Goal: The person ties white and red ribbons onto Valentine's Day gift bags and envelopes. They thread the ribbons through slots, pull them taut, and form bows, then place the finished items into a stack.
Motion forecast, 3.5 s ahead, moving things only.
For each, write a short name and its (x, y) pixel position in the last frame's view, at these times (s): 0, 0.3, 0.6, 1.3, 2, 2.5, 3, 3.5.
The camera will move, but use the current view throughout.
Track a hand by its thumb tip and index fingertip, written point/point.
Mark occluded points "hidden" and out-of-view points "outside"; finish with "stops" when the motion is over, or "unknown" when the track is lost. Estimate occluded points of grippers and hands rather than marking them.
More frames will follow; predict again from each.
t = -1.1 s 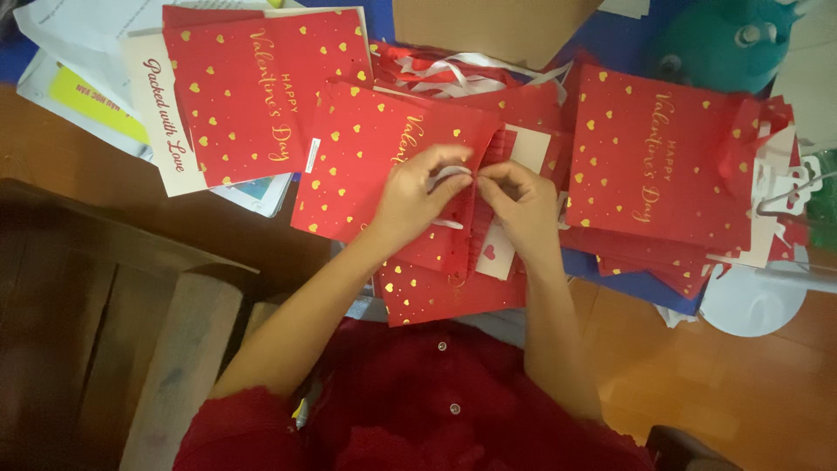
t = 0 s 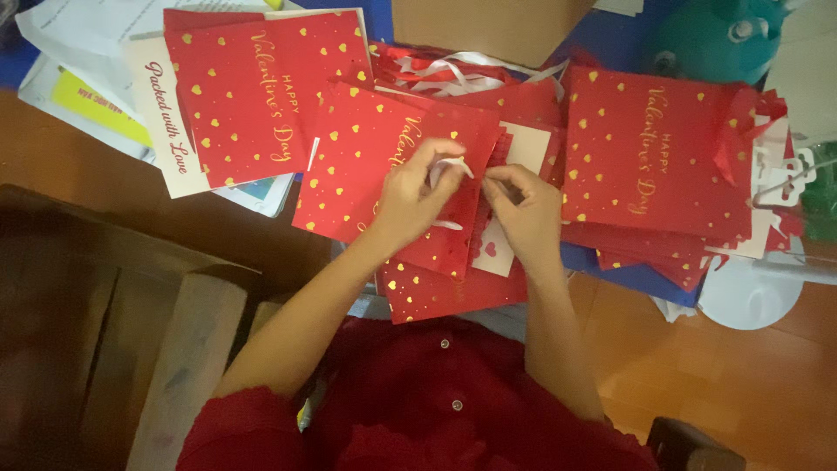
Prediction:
white ribbon: (449, 165) (447, 170) (449, 162) (442, 188) (417, 205) (358, 148) stops
left hand: (454, 170)/(456, 156) (459, 167)/(456, 165) (465, 178)/(459, 139) (470, 178)/(471, 170) (396, 130)/(396, 111) (465, 214)/(452, 202) (478, 216)/(453, 205) (468, 206)/(452, 205)
right hand: (487, 182)/(485, 176) (486, 182)/(484, 177) (490, 182)/(486, 177) (490, 181)/(490, 177) (487, 180)/(490, 173) (488, 180)/(489, 174) (475, 221)/(481, 202) (482, 207)/(485, 200)

